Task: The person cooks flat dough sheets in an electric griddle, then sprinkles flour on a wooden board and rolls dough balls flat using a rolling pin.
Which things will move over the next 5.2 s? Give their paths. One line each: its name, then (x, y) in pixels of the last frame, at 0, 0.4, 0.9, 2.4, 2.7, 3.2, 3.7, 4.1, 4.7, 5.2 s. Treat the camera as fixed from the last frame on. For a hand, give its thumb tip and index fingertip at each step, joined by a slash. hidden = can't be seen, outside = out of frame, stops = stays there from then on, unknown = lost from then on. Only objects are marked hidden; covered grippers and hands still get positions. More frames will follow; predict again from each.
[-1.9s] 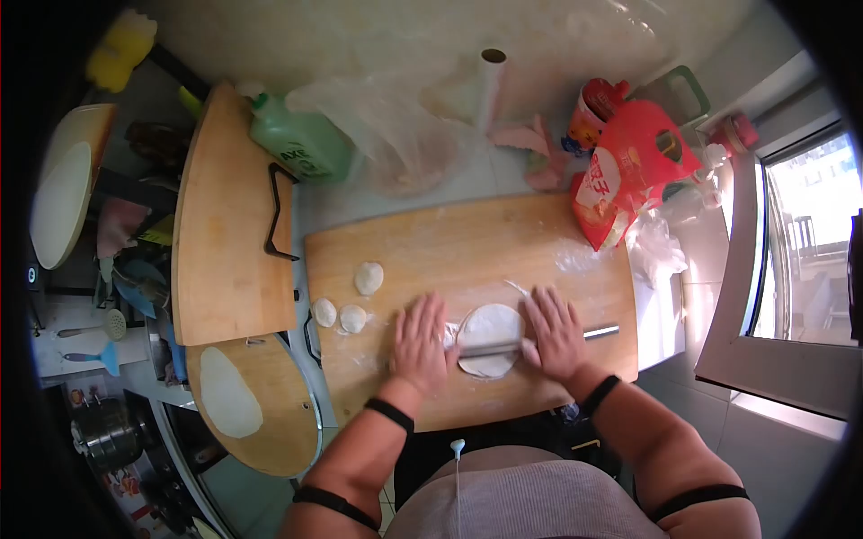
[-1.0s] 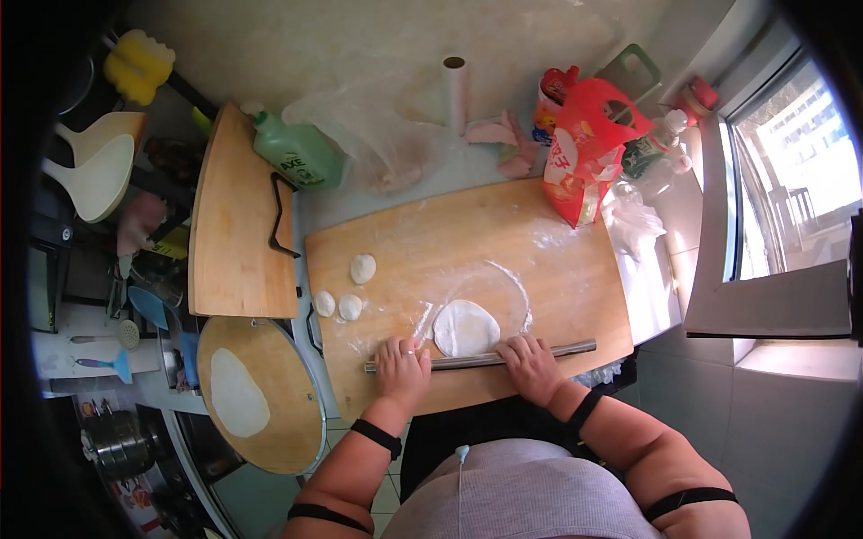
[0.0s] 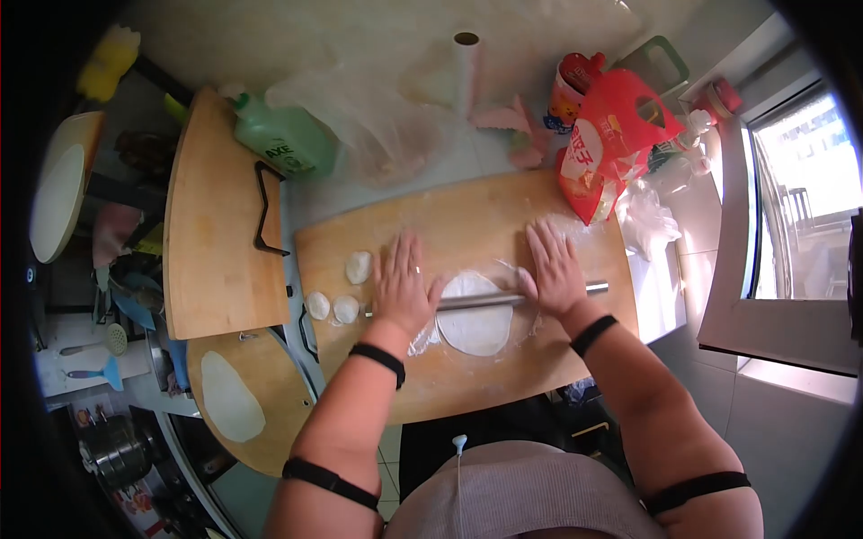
steel rolling pin: (488, 299) (494, 354) (496, 312) (501, 337) (501, 324) (504, 346) (500, 307) (501, 343) (502, 353) (497, 295)
round flat dough sheet: (475, 314) (475, 314) (476, 312) (487, 323) (487, 323) (487, 323) (488, 309) (490, 326) (490, 326) (486, 310)
left hand: (440, 279)/(414, 237) (451, 389)/(432, 347) (459, 292)/(448, 284) (443, 352)/(422, 309) (438, 332)/(418, 292) (440, 377)/(425, 333) (462, 281)/(451, 282) (433, 340)/(424, 326) (447, 389)/(433, 349) (449, 268)/(442, 255)
right hand: (520, 277)/(532, 232) (537, 382)/(543, 338) (539, 321)/(533, 304) (542, 346)/(552, 301) (541, 315)/(551, 272) (542, 366)/(550, 324) (542, 318)/(539, 302) (532, 349)/(540, 327) (545, 376)/(553, 332) (534, 306)/(526, 277)

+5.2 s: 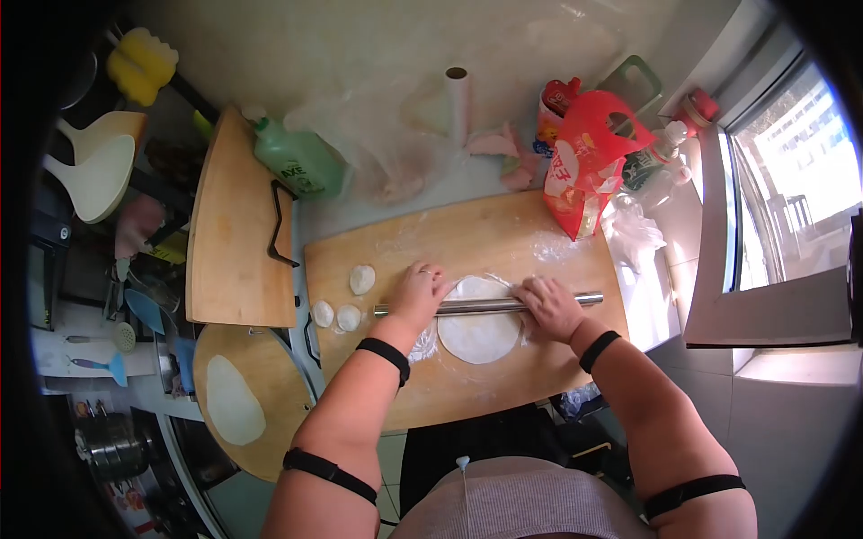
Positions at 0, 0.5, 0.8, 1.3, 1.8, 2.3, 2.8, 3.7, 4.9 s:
steel rolling pin: (488, 306) (493, 362) (489, 310) (496, 344) (497, 306) (492, 372) (489, 330) (489, 314) (543, 272)
round flat dough sheet: (479, 321) (483, 336) (483, 336) (483, 336) (483, 324) (478, 338) (478, 338) (478, 324) (480, 325)
left hand: (444, 281)/(438, 269) (438, 354)/(429, 343) (424, 287)/(410, 266) (439, 365)/(429, 324) (470, 283)/(457, 280) (427, 358)/(418, 354) (426, 324)/(410, 293) (479, 374)/(477, 367) (462, 307)/(448, 294)
right hand: (523, 316)/(515, 289) (524, 370)/(524, 349) (509, 286)/(521, 253) (534, 353)/(543, 313) (530, 318)/(526, 301) (521, 381)/(522, 363) (521, 322)/(531, 283) (525, 321)/(514, 303) (585, 341)/(594, 324)

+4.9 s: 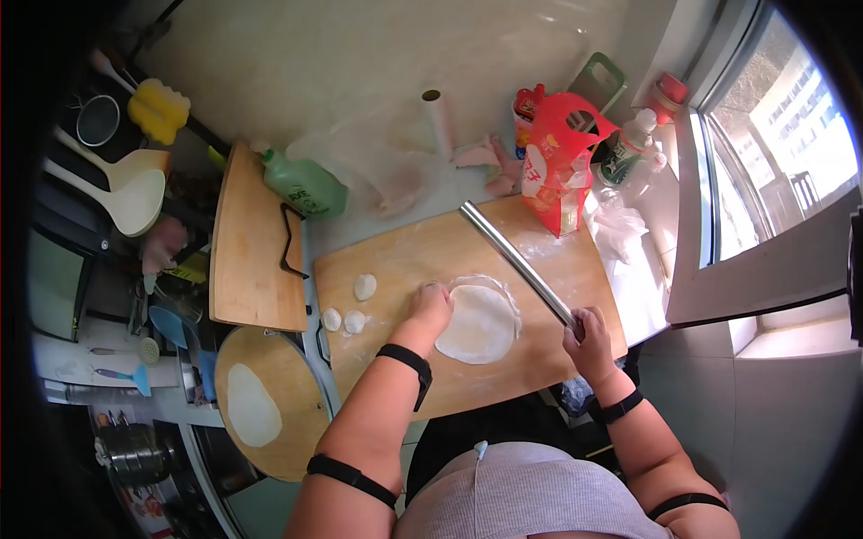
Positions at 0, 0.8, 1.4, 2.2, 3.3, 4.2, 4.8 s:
steel rolling pin: (523, 267) (517, 279) (562, 294) (496, 331) (492, 339) (492, 296) (479, 330)
round flat dough sheet: (475, 323) (398, 335) (515, 299) (475, 329) (473, 320) (467, 296) (488, 302)
left hand: (456, 306)/(442, 296) (413, 350)/(406, 345) (539, 320)/(536, 318) (485, 369)/(487, 366) (480, 365)/(473, 332) (500, 355)/(494, 317) (434, 338)/(455, 335)
right hand: (569, 330)/(576, 313) (568, 340)/(573, 324) (597, 359)/(605, 343) (535, 332)/(527, 321) (482, 366)/(476, 328) (490, 311)/(477, 283) (487, 380)/(476, 347)

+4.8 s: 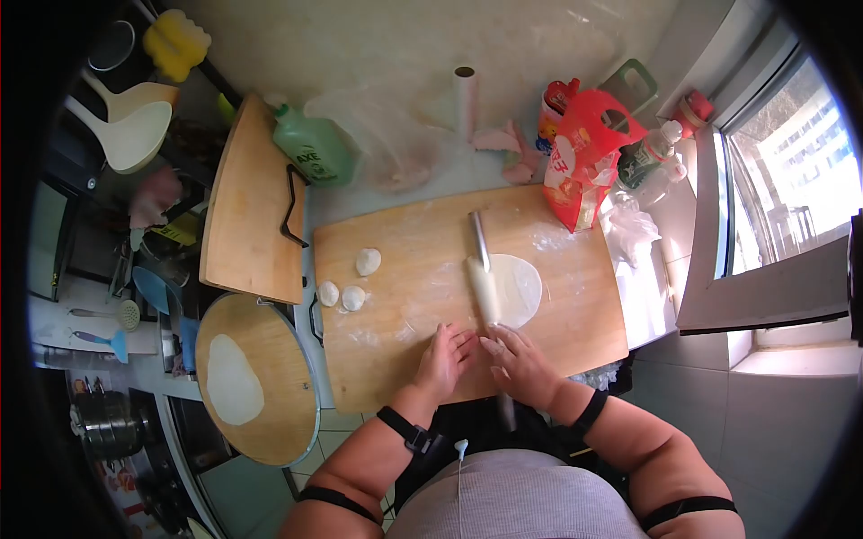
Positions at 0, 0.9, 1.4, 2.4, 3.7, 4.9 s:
steel rolling pin: (491, 318) (503, 288) (506, 303) (501, 321) (464, 297) (500, 275)
round flat dough sheet: (502, 290) (490, 292) (495, 284) (490, 288) (490, 288) (491, 272)
left hand: (440, 322)/(459, 322) (491, 318)/(491, 324) (497, 332)/(497, 297) (504, 355)/(496, 316) (458, 317)/(472, 328) (496, 259)/(489, 230)
right hand: (494, 371)/(487, 335) (560, 294)/(540, 278) (494, 334)/(500, 290) (499, 357)/(503, 312) (523, 349)/(514, 322) (485, 259)/(499, 224)

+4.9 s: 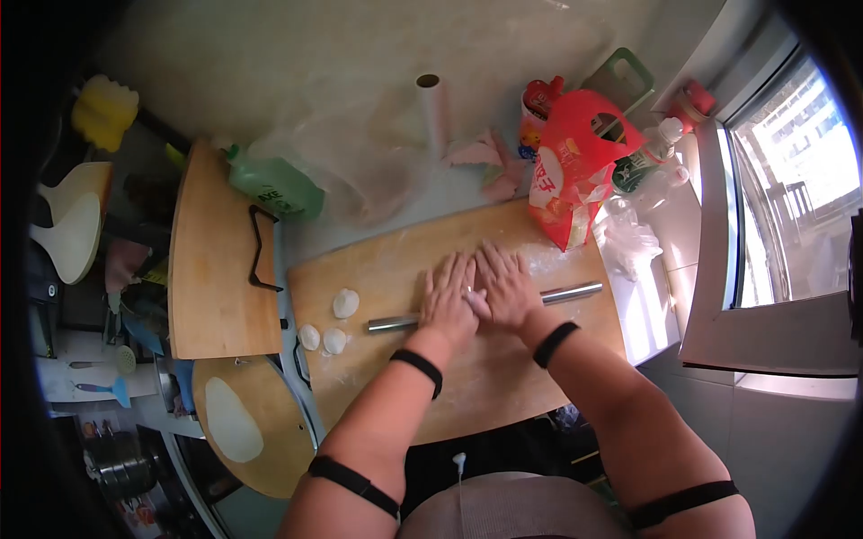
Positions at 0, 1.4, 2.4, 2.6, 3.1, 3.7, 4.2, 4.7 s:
steel rolling pin: (485, 309) (518, 305) (400, 348) (398, 338) (470, 313) (466, 338) (466, 334) (463, 328)
round flat dough sheet: (476, 305) (513, 290) (466, 329) (466, 329) (450, 335) (448, 334) (444, 320) (449, 329)
left hand: (480, 292)/(471, 259) (460, 348)/(458, 324) (460, 374)/(474, 372) (446, 365)/(460, 363) (427, 367)/(425, 362) (445, 371)/(453, 369) (463, 352)/(451, 314) (457, 326)/(442, 292)
right hand: (468, 294)/(481, 252) (530, 337)/(524, 307) (465, 420)/(453, 389) (484, 411)/(466, 375) (557, 357)/(540, 336) (532, 328)/(510, 320) (452, 358)/(452, 312) (442, 334)/(448, 286)

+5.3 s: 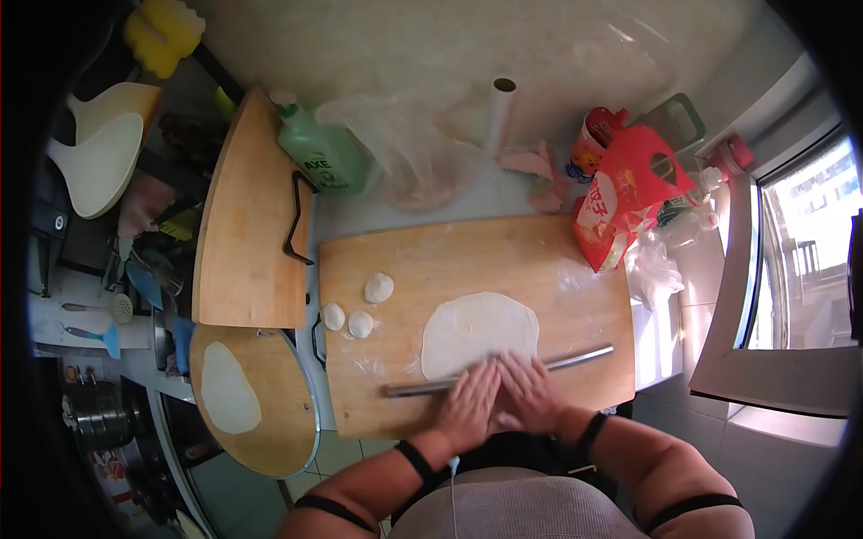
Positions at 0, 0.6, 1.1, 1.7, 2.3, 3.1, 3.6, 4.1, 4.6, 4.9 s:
steel rolling pin: (499, 377) (517, 324) (464, 363) (459, 343) (519, 339) (517, 329) (514, 324) (516, 292) (531, 324) (460, 350)
round flat dough sheet: (480, 337) (492, 306) (507, 327) (503, 324) (513, 314) (505, 302) (500, 310) (501, 290) (539, 300) (507, 316)
left hand: (501, 410)/(496, 372) (507, 350)/(503, 310) (443, 369)/(487, 377) (474, 373)/(479, 374) (486, 312)/(494, 307) (504, 337)/(506, 300) (499, 324)/(497, 285) (501, 305)/(500, 265) (450, 346)/(475, 344) (427, 354)/(471, 359)
right hand: (497, 415)/(501, 363) (532, 343)/(520, 316) (483, 420)/(486, 382) (536, 408)/(526, 385) (575, 338)/(560, 313) (508, 337)/(518, 291) (504, 320)/(516, 273) (507, 311)/(511, 269) (529, 371)/(523, 339) (473, 415)/(466, 394)

